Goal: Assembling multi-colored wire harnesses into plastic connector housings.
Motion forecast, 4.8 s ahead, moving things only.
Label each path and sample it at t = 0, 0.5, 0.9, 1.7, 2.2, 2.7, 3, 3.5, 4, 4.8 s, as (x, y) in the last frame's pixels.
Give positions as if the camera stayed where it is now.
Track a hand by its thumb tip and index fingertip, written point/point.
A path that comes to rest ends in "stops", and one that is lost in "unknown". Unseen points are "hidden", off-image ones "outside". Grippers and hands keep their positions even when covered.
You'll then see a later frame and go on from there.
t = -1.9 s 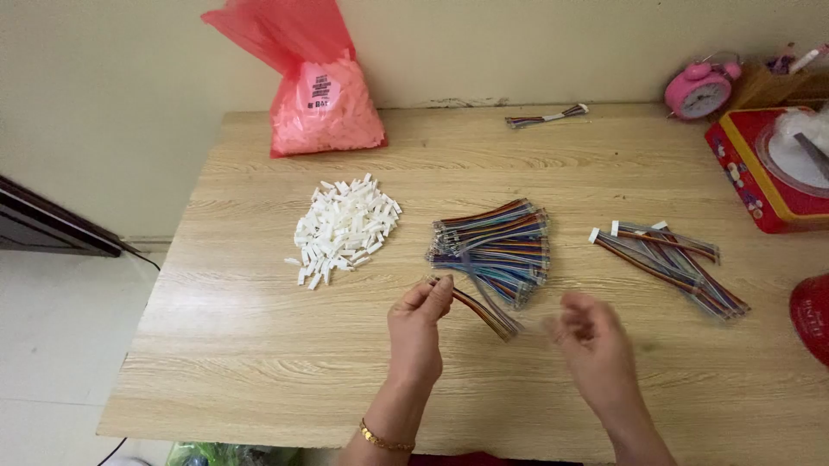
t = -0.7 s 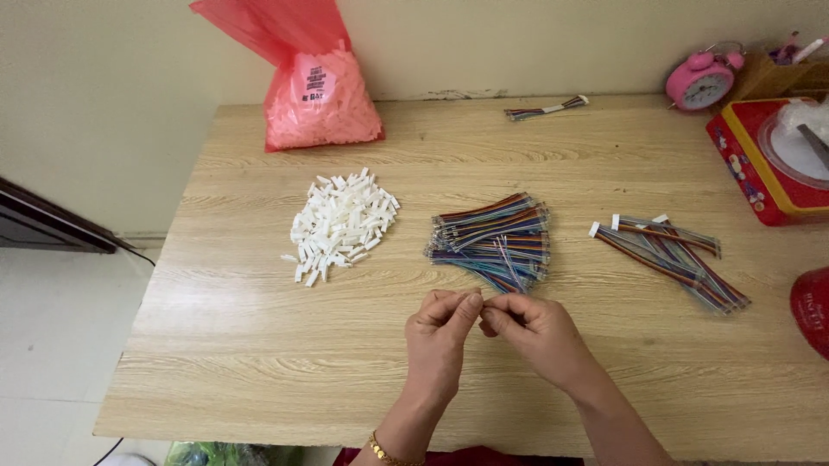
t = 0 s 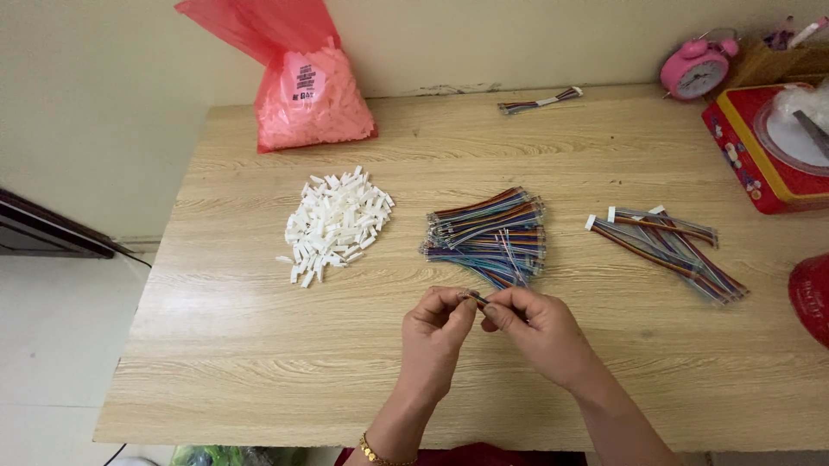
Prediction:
left hand: (469, 303)/(472, 302) (469, 304)/(474, 303) (469, 305)/(470, 305) (453, 291)/(473, 294) (459, 295)/(472, 294) (460, 303)/(472, 299) (457, 305)/(474, 304) (452, 310)/(468, 290) (459, 305)/(471, 308) (362, 258)/(360, 247)

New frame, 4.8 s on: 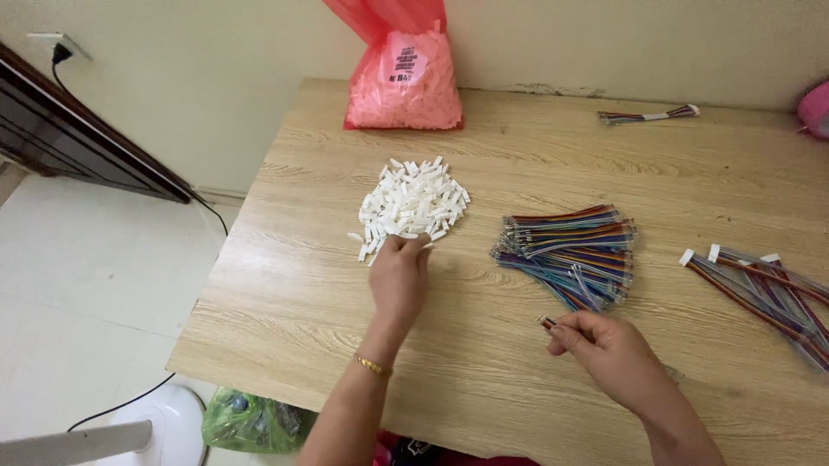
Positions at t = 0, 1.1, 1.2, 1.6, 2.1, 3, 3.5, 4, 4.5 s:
multi-colored ribbon wire: (551, 325) (538, 322) (538, 322) (540, 323) (543, 336) (564, 343) (569, 346) stops
white plastic connector housing: hidden (495, 306) (507, 320) (528, 326) (515, 320) (519, 325) stops
left hand: (429, 250)/(429, 239) (488, 307)/(490, 305) (499, 321)/(503, 319) (521, 339)/(525, 337) (509, 323)/(518, 304) (513, 327)/(525, 307) stops
right hand: (559, 332)/(553, 337) (549, 329)/(541, 338) (551, 328)/(542, 337) (548, 328)/(535, 333) (546, 341)/(547, 352) (542, 343)/(550, 353) (547, 347)/(547, 348) (550, 346)/(551, 345) (549, 345)/(559, 351)

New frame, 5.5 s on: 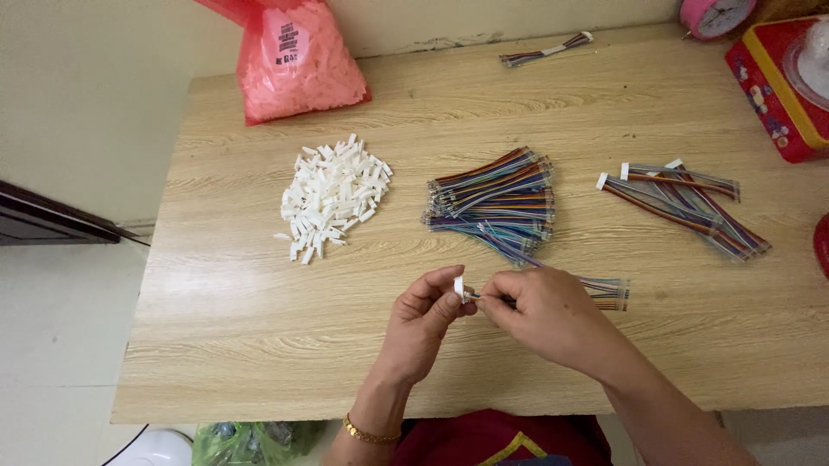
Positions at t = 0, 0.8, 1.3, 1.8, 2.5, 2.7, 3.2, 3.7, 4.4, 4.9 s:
white plastic connector housing: (460, 287) (460, 289) (463, 289) (471, 286) stops
left hand: (456, 295)/(461, 272) (459, 296)/(463, 272) (461, 298)/(467, 272) (470, 295)/(473, 270) (472, 295)/(476, 271) (472, 296)/(475, 268) (470, 301)/(475, 279) (464, 293)/(471, 274) (475, 299)/(482, 280) (473, 298)/(478, 277)
right hand: (481, 304)/(482, 303) (482, 302)/(486, 304) (477, 307)/(486, 305) (488, 304)/(497, 308) (497, 300)/(499, 299) (498, 304)/(506, 302) (497, 308)/(502, 307) (496, 301)/(500, 299) (495, 304)/(503, 311) (492, 302)/(504, 313)

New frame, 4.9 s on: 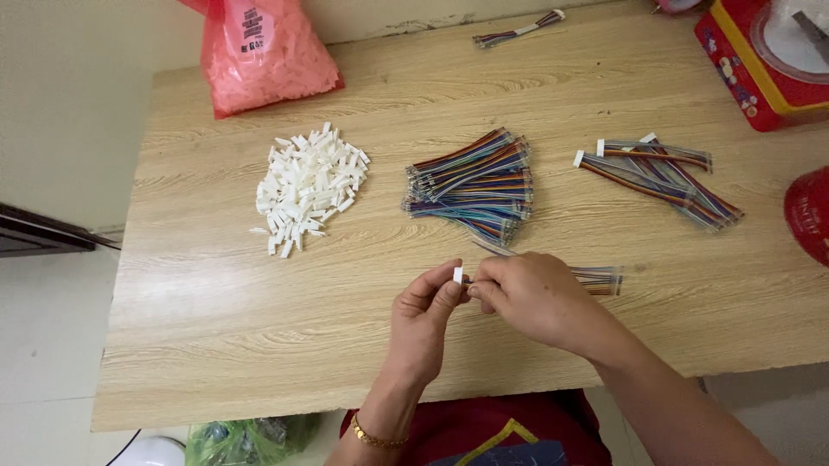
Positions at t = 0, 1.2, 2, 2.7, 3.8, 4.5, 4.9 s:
multi-colored ribbon wire: (492, 281) (486, 288) (475, 274) (461, 258) (454, 258) (479, 270) (466, 272)
white plastic connector housing: (457, 276) (448, 277) (396, 273) hidden hidden hidden hidden
left hand: (457, 286)/(461, 265) (442, 281)/(449, 268) (390, 271)/(395, 257) (483, 271)/(483, 255) (470, 259)/(482, 260) (414, 245)/(423, 260) (449, 251)/(457, 266)
right hand: (475, 288)/(488, 299) (463, 293)/(470, 299) (519, 269)/(517, 275) (493, 265)/(486, 269) (485, 264)/(483, 266) (518, 259)/(511, 272) (463, 261)/(461, 253)

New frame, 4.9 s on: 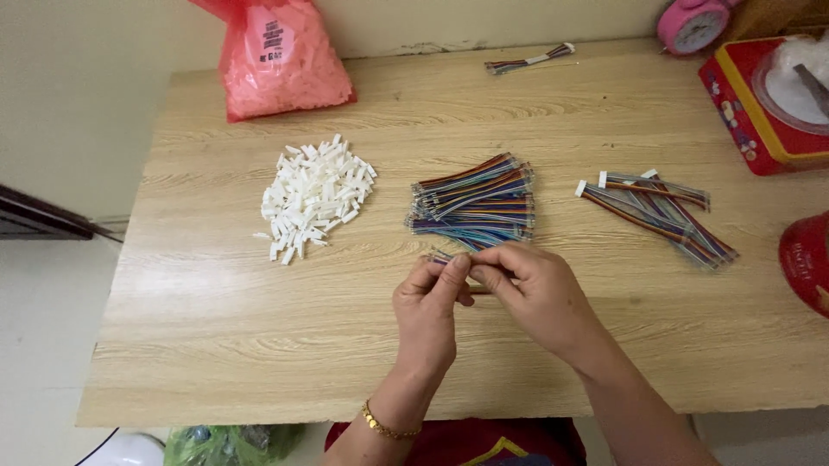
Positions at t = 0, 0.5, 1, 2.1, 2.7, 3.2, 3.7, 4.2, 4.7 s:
multi-colored ribbon wire: (477, 282) (480, 301) (483, 296) (489, 319) (486, 317) (492, 336) (496, 338) (502, 349) (504, 352)
left hand: (462, 261)/(468, 276) (455, 255)/(462, 258) (467, 264)/(474, 264) (461, 263)/(470, 267) (466, 263)/(474, 259) (473, 269)/(481, 276) (472, 271)/(477, 277) (468, 265)/(470, 267) (468, 272)/(484, 274)
right hand: (476, 272)/(473, 263) (481, 277)/(482, 283) (485, 272)/(487, 271) (485, 276)/(485, 279) (487, 281)/(490, 280) stops

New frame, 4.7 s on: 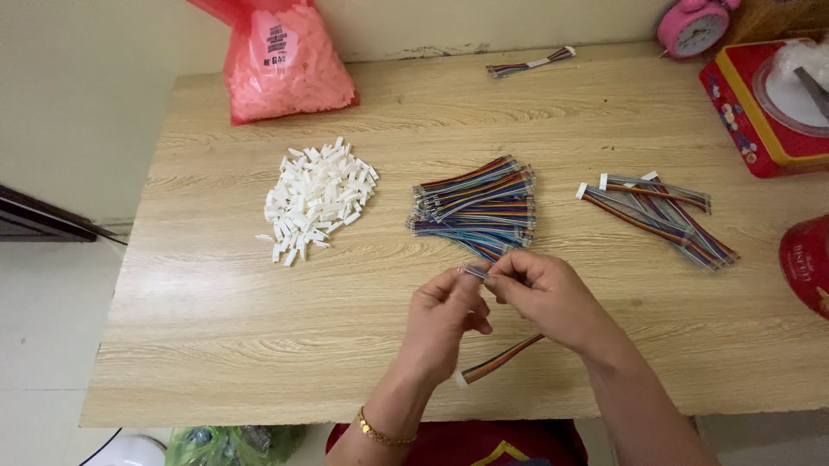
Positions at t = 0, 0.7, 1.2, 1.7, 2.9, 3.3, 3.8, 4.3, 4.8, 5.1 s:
multi-colored ribbon wire: (505, 355) (499, 340) (505, 346) (500, 345) (500, 308) (500, 306) (495, 298) (485, 303) (482, 298) (480, 297)
white plastic connector housing: (460, 379) (465, 368) (468, 360) (460, 358) (467, 289) (468, 284) (468, 278) (466, 292) stops
left hand: (470, 274)/(486, 277) (470, 267)/(475, 276) (461, 267)/(474, 271) (467, 268)/(474, 272) (477, 299)/(473, 255) (479, 297)/(482, 263) (459, 282)/(469, 277) (456, 285)/(470, 287) (453, 283)/(469, 280) (452, 282)/(469, 280)

